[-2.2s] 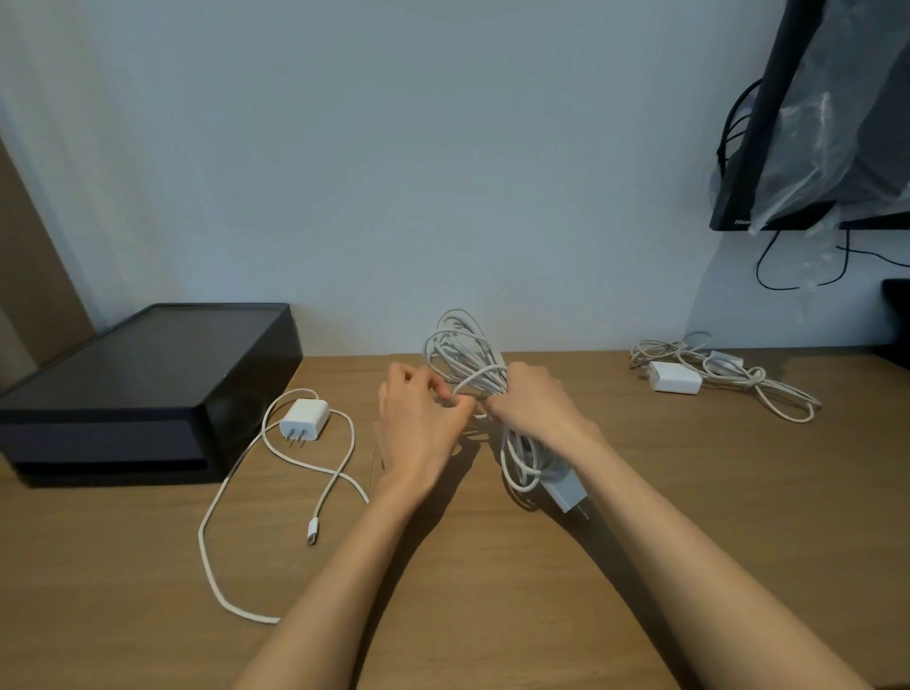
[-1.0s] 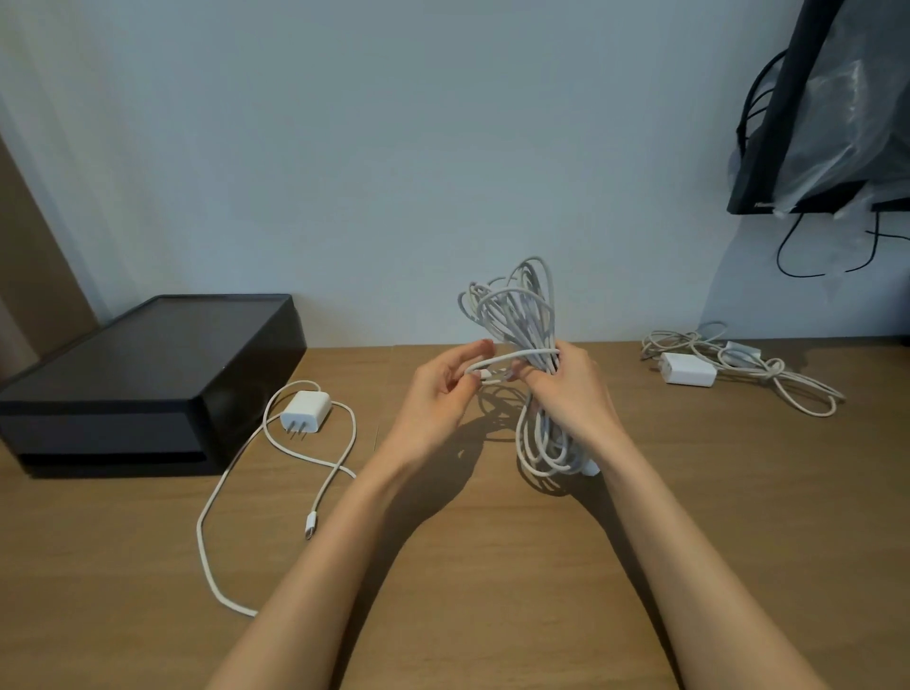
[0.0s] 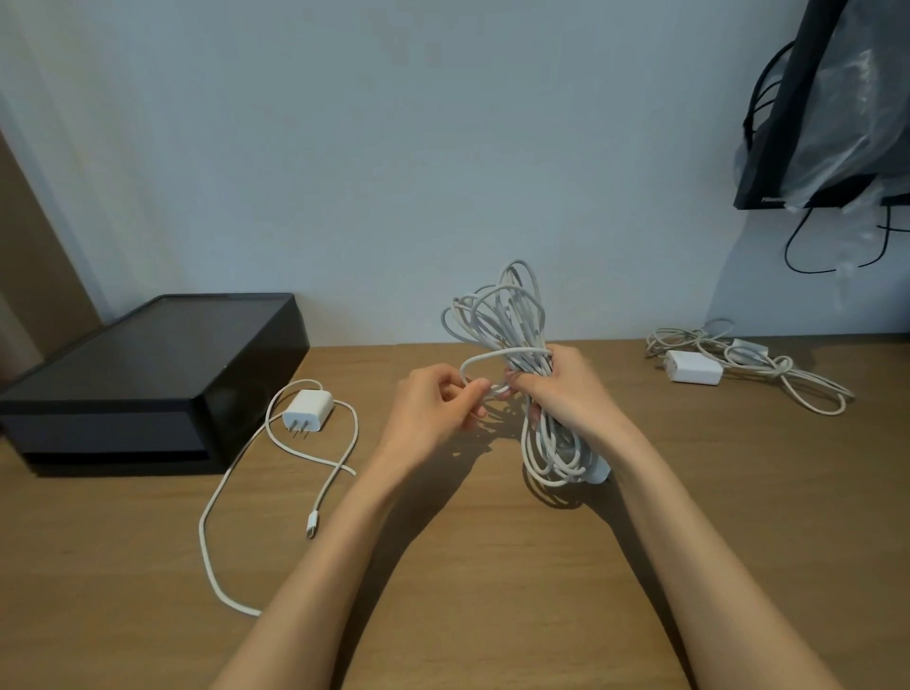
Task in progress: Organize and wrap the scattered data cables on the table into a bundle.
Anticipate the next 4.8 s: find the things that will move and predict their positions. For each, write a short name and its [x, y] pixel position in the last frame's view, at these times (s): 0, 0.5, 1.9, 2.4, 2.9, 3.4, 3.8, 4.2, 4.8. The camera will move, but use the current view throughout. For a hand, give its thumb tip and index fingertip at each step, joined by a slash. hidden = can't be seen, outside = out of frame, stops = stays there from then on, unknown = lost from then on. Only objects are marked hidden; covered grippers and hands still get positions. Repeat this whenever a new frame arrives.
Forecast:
long coiled white cable with adapter: [530, 367] [550, 357] [559, 344] [565, 363] [543, 418] [550, 439] [619, 424] [684, 398] [687, 391]
left hand: [487, 381]/[478, 393] [475, 368]/[474, 361] [498, 385]/[514, 413] [520, 422]/[503, 351] [526, 467]/[519, 386] [536, 472]/[526, 391] [612, 447]/[594, 384] [671, 415]/[656, 362] [685, 406]/[660, 342]
right hand: [509, 374]/[508, 376] [539, 363]/[545, 352] [533, 351]/[562, 342] [560, 379]/[573, 358] [535, 431]/[538, 404] [549, 451]/[541, 398] [640, 426]/[629, 389] [714, 404]/[707, 372] [709, 373]/[694, 338]

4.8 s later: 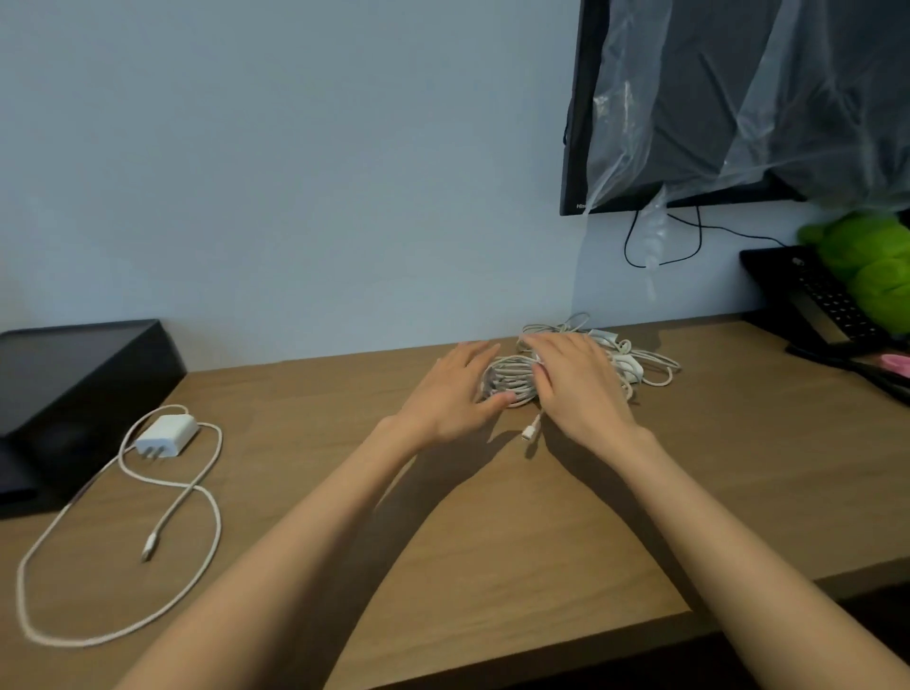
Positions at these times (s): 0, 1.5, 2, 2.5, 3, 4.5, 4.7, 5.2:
long coiled white cable with adapter: [532, 378] [558, 377] stops
short white cable with charger: [145, 481] [206, 469] [331, 453] [328, 463] [291, 464] [301, 424] [301, 421] [330, 428]
left hand: [514, 391]/[498, 337] [142, 485]/[141, 442] [242, 420]/[248, 388] [278, 436]/[254, 395] [229, 377]/[221, 355] [247, 364]/[282, 343] [250, 365]/[284, 345] [222, 396]/[242, 413]
right hand: [534, 360]/[524, 330] [227, 474]/[224, 475] [369, 436]/[374, 442] [319, 403]/[310, 403] [287, 460]/[287, 468] [290, 386]/[281, 379] [267, 422]/[271, 390] [353, 361]/[344, 394]

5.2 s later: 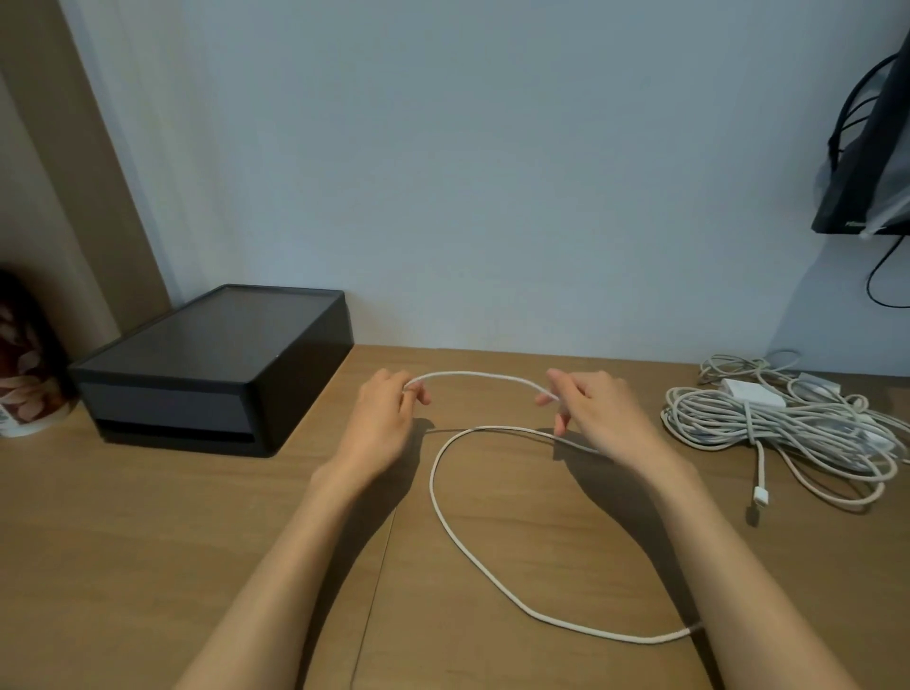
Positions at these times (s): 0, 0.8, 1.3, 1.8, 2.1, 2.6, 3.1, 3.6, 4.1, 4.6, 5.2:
short white cable with charger: [498, 430] [512, 435] [509, 450] [502, 436] [510, 433] [538, 423] [542, 392] [524, 404] [493, 404] [490, 393] [508, 385]
left hand: [413, 379]/[427, 399] [463, 438]/[450, 411] [498, 377]/[511, 394] [453, 337]/[461, 346] [504, 356]/[507, 366] [538, 402]/[550, 421] [482, 391]/[487, 421] [444, 381]/[449, 405] [460, 343]/[466, 354] [450, 329]/[458, 337] [490, 392]/[511, 348]
right hand: [550, 369]/[532, 401] [609, 343]/[588, 330] [597, 309]/[589, 300] [589, 336]/[567, 336] [518, 380]/[489, 391] [567, 339]/[551, 344] [639, 321]/[625, 324] [617, 340]/[604, 353] [530, 377]/[513, 391] [502, 386]/[504, 422] [523, 384]/[538, 417]

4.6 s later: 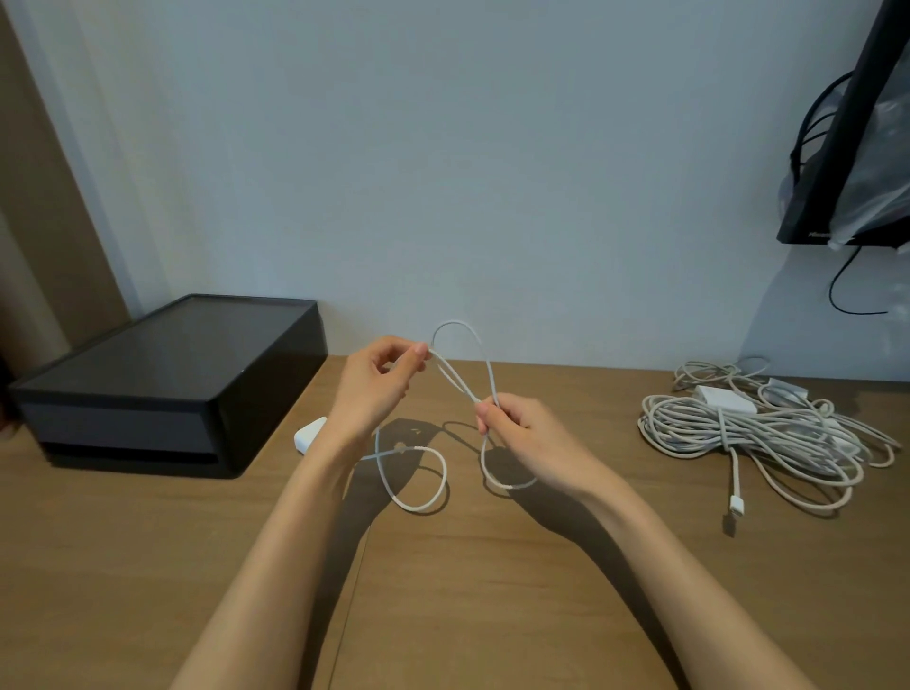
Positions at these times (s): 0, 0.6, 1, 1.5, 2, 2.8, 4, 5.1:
short white cable with charger: [466, 405] [485, 397] [485, 392] [480, 407] [547, 368] [503, 401] [589, 411] [508, 422]
left hand: [424, 340]/[433, 349] [467, 404]/[487, 359] [464, 403]/[453, 396] [451, 414]/[462, 405] [425, 350]/[443, 369] [499, 394]/[501, 417] [471, 410]/[471, 420] [476, 395]/[469, 389]
right hand: [478, 399]/[481, 436] [500, 395]/[515, 430] [503, 389]/[513, 422] [484, 408]/[485, 429] [594, 349]/[582, 361] [506, 372]/[480, 381] [631, 348]/[619, 362] [474, 419]/[481, 424]

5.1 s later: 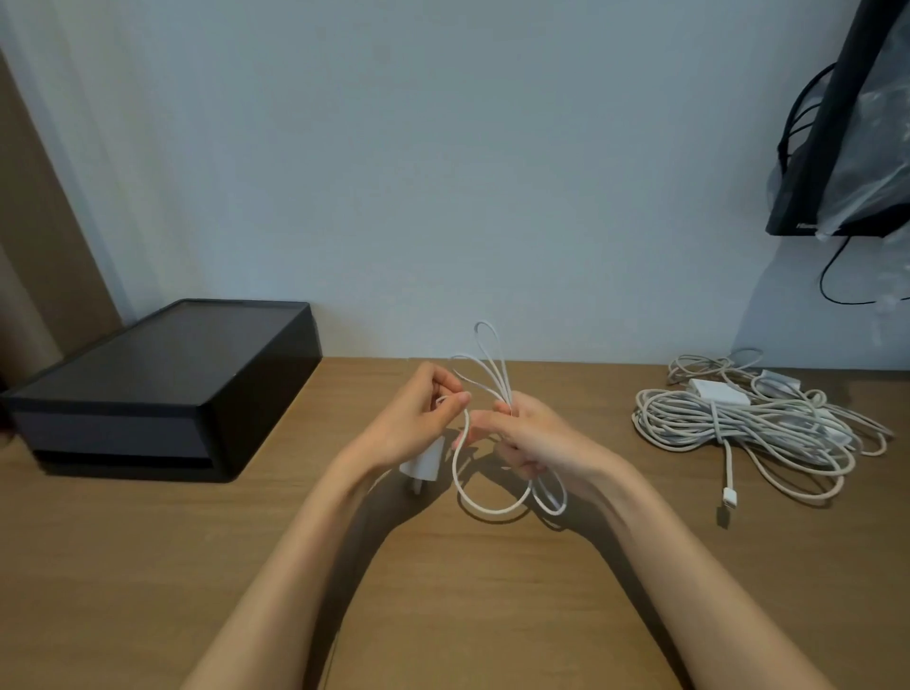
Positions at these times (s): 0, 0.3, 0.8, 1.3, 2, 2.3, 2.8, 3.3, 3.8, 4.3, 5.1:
short white cable with charger: [500, 420] [507, 415] [490, 407] [481, 439] [492, 417] [477, 400] [475, 408] [478, 415] [486, 384] [459, 374] [476, 388]
left hand: [468, 393]/[462, 387] [476, 396]/[464, 384] [468, 419]/[459, 408] [494, 469]/[486, 393] [480, 417]/[469, 443] [449, 401]/[444, 427] [451, 407]/[441, 432] [461, 413]/[477, 431] [468, 384]/[492, 400] [439, 371]/[450, 361] [472, 384]/[486, 382]
right hand: [466, 417]/[474, 422] [477, 425]/[486, 410] [472, 419]/[503, 410] [496, 428]/[497, 431] [500, 420]/[518, 429] [509, 413]/[505, 386] [522, 385]/[512, 378] [523, 396]/[508, 402] [507, 391]/[486, 390] [475, 411]/[478, 410] [483, 387]/[492, 391]

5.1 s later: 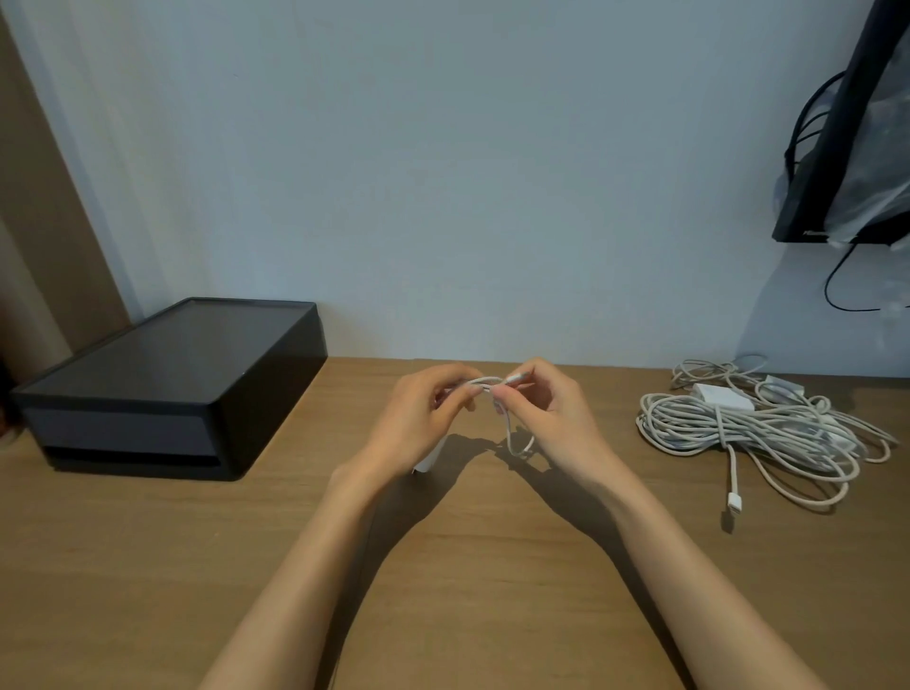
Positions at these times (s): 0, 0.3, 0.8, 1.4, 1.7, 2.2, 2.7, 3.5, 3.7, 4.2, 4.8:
short white cable with charger: [483, 390] [485, 391] [477, 399] [481, 395] [477, 392] [480, 407] [506, 420] [493, 405] [487, 400] [488, 400] [495, 405]
left hand: [479, 386]/[494, 385] [477, 389]/[490, 389] [470, 384]/[470, 409] [474, 377]/[465, 379] [467, 374]/[462, 377] [476, 392]/[471, 397] [503, 407]/[516, 414] [493, 385]/[488, 401] [486, 380]/[481, 396] [484, 381]/[478, 389] [488, 389]/[483, 399]
right hand: [491, 389]/[499, 393] [493, 387]/[505, 385] [492, 404]/[476, 399] [496, 414]/[489, 384] [475, 421]/[480, 402] [482, 395]/[478, 410] [509, 380]/[506, 383] [501, 384]/[497, 366] [491, 393]/[487, 370] [493, 386]/[485, 379] [507, 384]/[503, 375]

